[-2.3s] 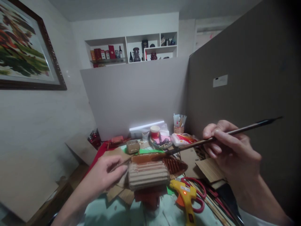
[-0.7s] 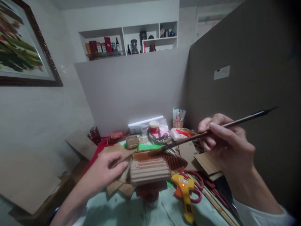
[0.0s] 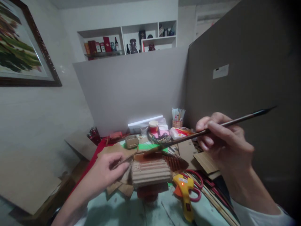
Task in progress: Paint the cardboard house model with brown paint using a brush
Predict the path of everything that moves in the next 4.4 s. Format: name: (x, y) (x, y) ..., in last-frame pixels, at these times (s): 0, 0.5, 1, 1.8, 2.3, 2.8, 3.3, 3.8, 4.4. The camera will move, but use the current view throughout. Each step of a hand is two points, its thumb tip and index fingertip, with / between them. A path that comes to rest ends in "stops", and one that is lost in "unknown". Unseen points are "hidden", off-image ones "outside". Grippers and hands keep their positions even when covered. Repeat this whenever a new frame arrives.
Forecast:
cardboard house model with corrugated roof: (150, 168) (151, 169) (143, 163) (151, 169) (152, 169) (152, 169) (152, 168) (152, 168) (149, 165)
long dark paintbrush: (208, 131) (206, 131) (221, 128) (205, 135) (205, 134) (205, 135) (204, 135) (206, 136) (215, 133)
left hand: (128, 162)/(116, 170) (128, 162)/(116, 171) (123, 158)/(114, 169) (128, 163)/(117, 171) (128, 164)/(118, 173) (128, 164)/(118, 172) (128, 163)/(118, 172) (128, 163)/(117, 172) (126, 160)/(115, 169)
right hand: (208, 124)/(213, 132) (203, 125)/(207, 132) (215, 122)/(222, 129) (194, 130)/(197, 138) (195, 130)/(198, 138) (194, 131)/(198, 141) (194, 138)/(198, 139) (194, 133)/(198, 142) (203, 130)/(209, 138)

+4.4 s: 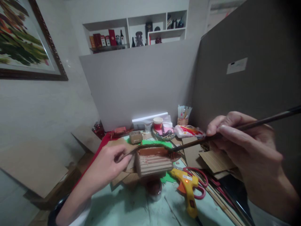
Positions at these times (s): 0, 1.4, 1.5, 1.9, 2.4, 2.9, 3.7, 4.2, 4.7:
cardboard house model with corrugated roof: (154, 160) (156, 164) (156, 164) (153, 163) (141, 154) (131, 147) (129, 145) (132, 148) (135, 150)
long dark paintbrush: (231, 131) (215, 133) (216, 133) (223, 133) (219, 134) (170, 150) (174, 147) (167, 150) (167, 150)
right hand: (216, 127)/(224, 136) (202, 129)/(206, 138) (203, 129)/(206, 138) (212, 127)/(218, 134) (206, 127)/(212, 132) (160, 151)/(168, 156) (166, 143)/(172, 150) (158, 149)/(165, 157) (158, 145)/(163, 155)

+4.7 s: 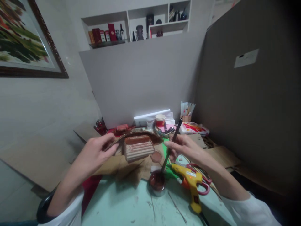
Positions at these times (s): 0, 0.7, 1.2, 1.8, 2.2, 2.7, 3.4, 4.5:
cardboard house model with corrugated roof: (139, 147) (143, 150) (153, 159) (153, 160) (152, 159) (148, 156) (133, 141) (136, 144)
long dark paintbrush: (171, 147) (224, 125) (221, 132) (216, 135) (230, 133) (241, 127) (185, 150) (180, 154)
left hand: (119, 143)/(115, 148) (123, 144)/(119, 151) (130, 151)/(125, 157) (131, 152)/(125, 159) (130, 151)/(128, 157) (129, 148)/(125, 153) (113, 143)/(110, 146) (115, 145)/(110, 149)
right hand: (162, 142)/(168, 151) (226, 112)/(226, 123) (216, 121)/(213, 131) (210, 127)/(209, 137) (221, 124)/(223, 135) (229, 121)/(230, 130) (179, 148)/(182, 150) (169, 156)/(174, 160)

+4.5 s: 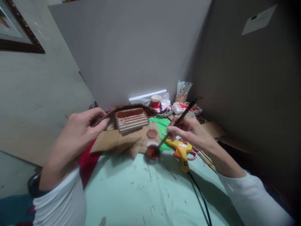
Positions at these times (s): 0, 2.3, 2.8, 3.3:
cardboard house model with corrugated roof: (131, 119) (151, 139) (151, 139) (148, 137)
long dark paintbrush: (175, 126) hidden (208, 116) (225, 115)
left hand: (109, 120)/(104, 125) (128, 130)/(124, 135) (128, 130)/(126, 135) (125, 128)/(124, 134)

